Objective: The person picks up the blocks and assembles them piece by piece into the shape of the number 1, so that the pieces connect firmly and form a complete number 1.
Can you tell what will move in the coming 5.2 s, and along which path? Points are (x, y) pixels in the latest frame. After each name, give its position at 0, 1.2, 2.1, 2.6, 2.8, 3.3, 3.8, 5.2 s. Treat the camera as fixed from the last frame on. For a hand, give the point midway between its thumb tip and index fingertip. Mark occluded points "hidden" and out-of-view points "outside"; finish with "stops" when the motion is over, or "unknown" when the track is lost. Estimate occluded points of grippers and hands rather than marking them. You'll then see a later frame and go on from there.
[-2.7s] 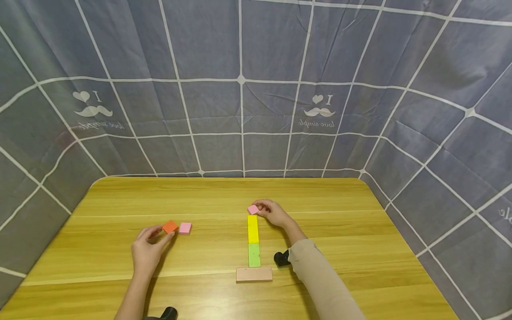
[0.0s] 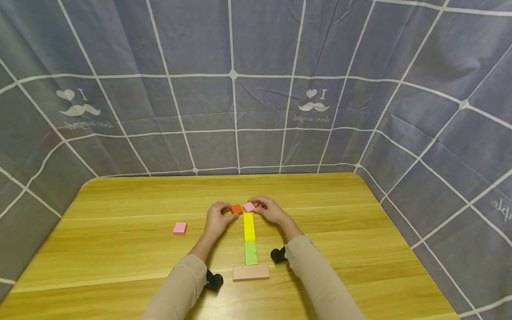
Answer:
left hand: (232, 212) (236, 214) (236, 213) (235, 212) (234, 211) (225, 211) (209, 214) (175, 228)

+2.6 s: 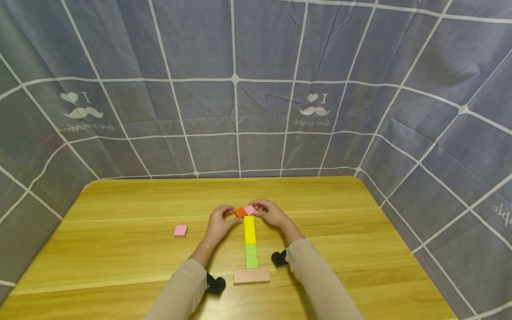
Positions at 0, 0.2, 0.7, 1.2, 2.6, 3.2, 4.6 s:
left hand: (236, 214) (235, 214) (226, 213) (210, 216) (176, 230) stops

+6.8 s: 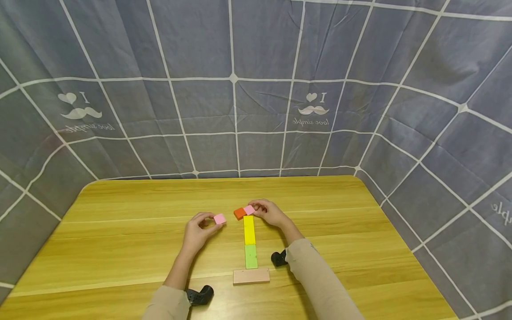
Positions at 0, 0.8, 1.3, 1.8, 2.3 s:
pink square block: (219, 219) (229, 217) stops
left hand: (216, 222) (226, 220) stops

